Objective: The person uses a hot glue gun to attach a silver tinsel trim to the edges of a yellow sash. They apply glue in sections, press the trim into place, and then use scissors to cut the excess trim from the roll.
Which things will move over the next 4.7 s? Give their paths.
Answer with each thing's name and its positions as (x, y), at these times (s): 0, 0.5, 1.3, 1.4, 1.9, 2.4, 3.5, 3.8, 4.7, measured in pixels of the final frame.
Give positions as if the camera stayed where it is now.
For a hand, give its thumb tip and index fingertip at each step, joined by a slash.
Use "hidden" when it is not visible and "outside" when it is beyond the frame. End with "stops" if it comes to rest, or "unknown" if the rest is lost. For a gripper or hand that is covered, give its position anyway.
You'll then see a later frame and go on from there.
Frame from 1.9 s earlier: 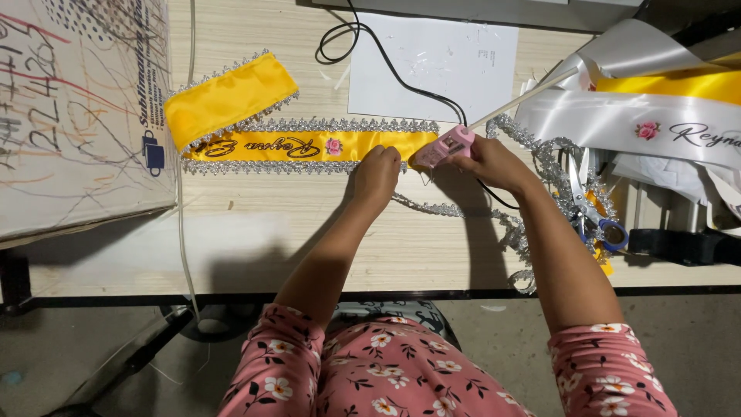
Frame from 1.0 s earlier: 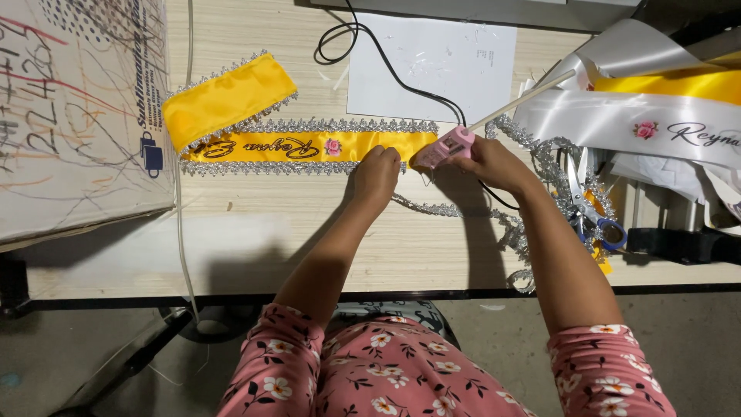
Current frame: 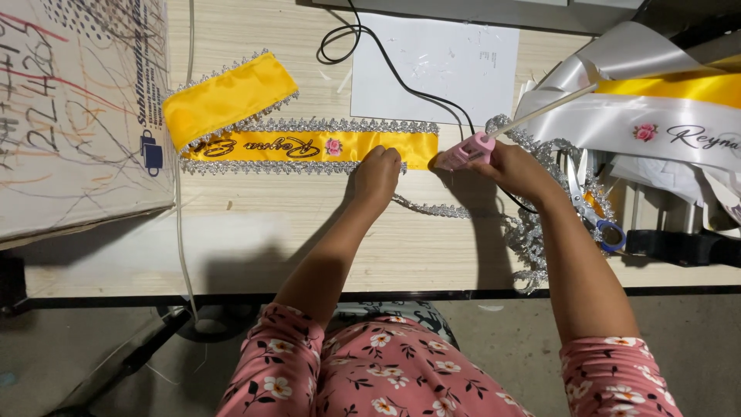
pink hot glue gun: (469, 151) (486, 128) (523, 86) stops
silver tinsel trim: (530, 232) (530, 232) (530, 232) (530, 232) (551, 231) stops
left hand: (399, 161)/(396, 162) (397, 170)/(396, 170) (390, 193)/(398, 177) (395, 194)/(403, 180) (398, 194)/(407, 174) (399, 195)/(410, 177) (402, 195)/(413, 178) (404, 196)/(412, 177) (350, 197)/(353, 181)
right hand: (473, 167)/(478, 157) (487, 145)/(490, 141) (478, 170)/(482, 166) (423, 200)/(425, 180) (418, 200)/(430, 192) (449, 182)/(449, 182) (457, 176)/(454, 168) (421, 198)/(425, 179) (418, 201)/(425, 178)

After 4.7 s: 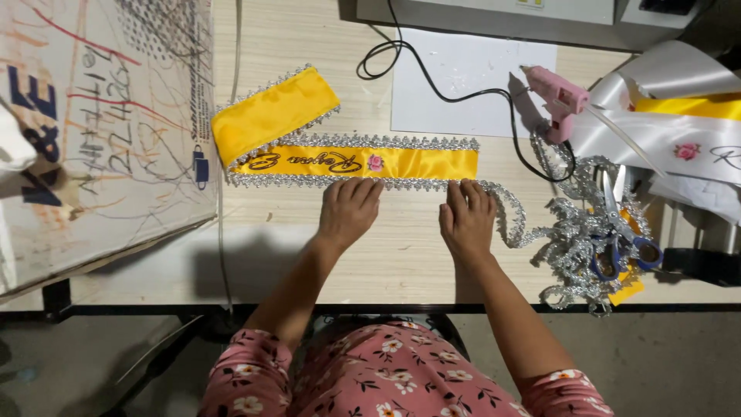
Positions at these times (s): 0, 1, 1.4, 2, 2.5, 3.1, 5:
yellow sash with silver edging: (306, 161) (306, 161) (306, 161) (306, 161) (306, 161) (314, 175) (296, 56)
silver tinsel trim: (575, 236) (575, 236) (575, 236) (575, 236) (579, 242) (595, 249) (595, 249)
left hand: (379, 199)/(383, 183) (400, 216)/(397, 181) (406, 216)/(404, 179) (407, 216)/(405, 178) (389, 211)/(381, 190) (312, 171)/(306, 159) unknown
right hand: (446, 205)/(454, 182) (446, 205)/(454, 183) (447, 204)/(456, 182) (451, 203)/(462, 180) (474, 184)/(480, 183) (403, 179)/(404, 173) (450, 139)/(449, 139)

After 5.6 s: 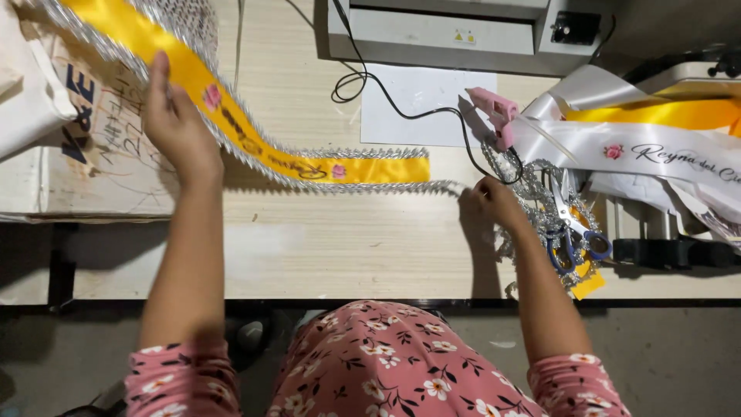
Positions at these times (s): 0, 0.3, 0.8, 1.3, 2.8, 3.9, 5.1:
yellow sash with silver edging: (257, 151) (284, 182) (290, 186) (297, 183) (300, 181) stops
silver tinsel trim: (541, 226) (515, 223) (540, 203) (552, 207) (538, 200) (548, 214) (548, 214)
blue-handled scissors: (568, 224) (568, 224) (568, 224) (568, 224) (568, 224) (568, 224) (532, 222)
left hand: (176, 87)/(156, 54) (234, 159)/(221, 133) (423, 180)/(434, 187) (427, 181)/(427, 182) (430, 186)/(431, 187) (441, 186)/(439, 186) (441, 182)/(441, 183)
right hand: (472, 196)/(475, 194) (468, 172)/(469, 161) (470, 187)/(466, 188) (473, 180)/(480, 174) (446, 179)/(448, 184) (585, 243)/(608, 231) (521, 250)/(535, 246)

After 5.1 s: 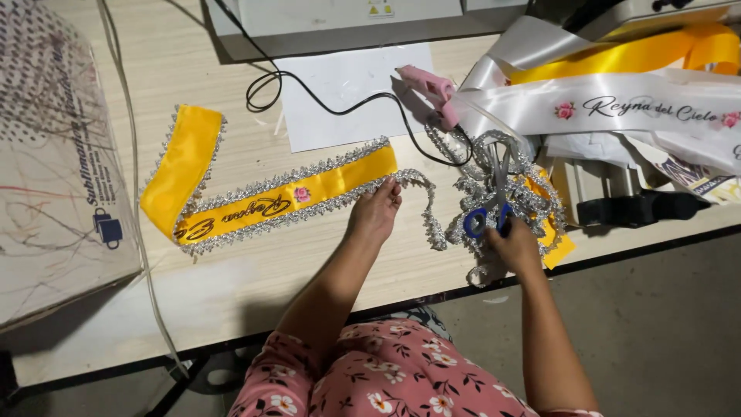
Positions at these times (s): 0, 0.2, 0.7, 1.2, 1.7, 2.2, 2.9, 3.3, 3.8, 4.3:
yellow sash with silver edging: (241, 214) (241, 215) (245, 212) (248, 210) (250, 210) (252, 213) (256, 214) (258, 213) stops
blue-handled scissors: (497, 199) (522, 204) (490, 243) (440, 257) (416, 223) (414, 225) (414, 223) (414, 222) (415, 218) (416, 216)
left hand: (390, 180)/(392, 180) (387, 178)/(390, 179) (390, 180)/(390, 178) (389, 181)/(389, 181) (394, 183)/(390, 186) (396, 179)/(405, 176) (399, 182)/(408, 185) (403, 183)/(408, 183) (407, 184)/(407, 210) (406, 183)/(404, 205)
right hand: (491, 231)/(505, 222) (516, 234)/(517, 230) (499, 271)/(484, 255) (444, 289)/(434, 275) (426, 256)/(410, 247) (426, 257)/(407, 250) (429, 257)/(408, 253) (428, 255)/(408, 251) (429, 252)/(410, 250) (435, 250)/(412, 248)

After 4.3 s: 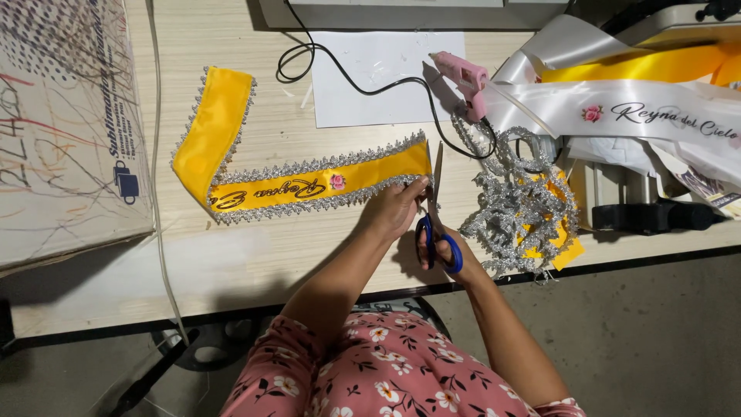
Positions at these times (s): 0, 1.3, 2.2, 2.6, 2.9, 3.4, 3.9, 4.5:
yellow sash with silver edging: (276, 192) (280, 192) (276, 193) (274, 190) (276, 190) (302, 182) (313, 163) (315, 161)
blue-handled scissors: (433, 211) (422, 177) (442, 185) (516, 186) (519, 187) (496, 202) stops
left hand: (422, 178)/(418, 200) (417, 150)/(422, 159) (405, 144)/(406, 138) (401, 151)/(404, 146) (407, 149)/(412, 146) (397, 190)/(392, 190) (206, 158)/(186, 146) (212, 177)/(214, 169)
right hand: (449, 247)/(422, 243) (433, 210)/(411, 206) (424, 200)/(434, 186) (509, 225)/(534, 211) (513, 210)/(530, 208) (453, 145)/(455, 154) (476, 128)/(477, 138) (358, 163)/(364, 132)

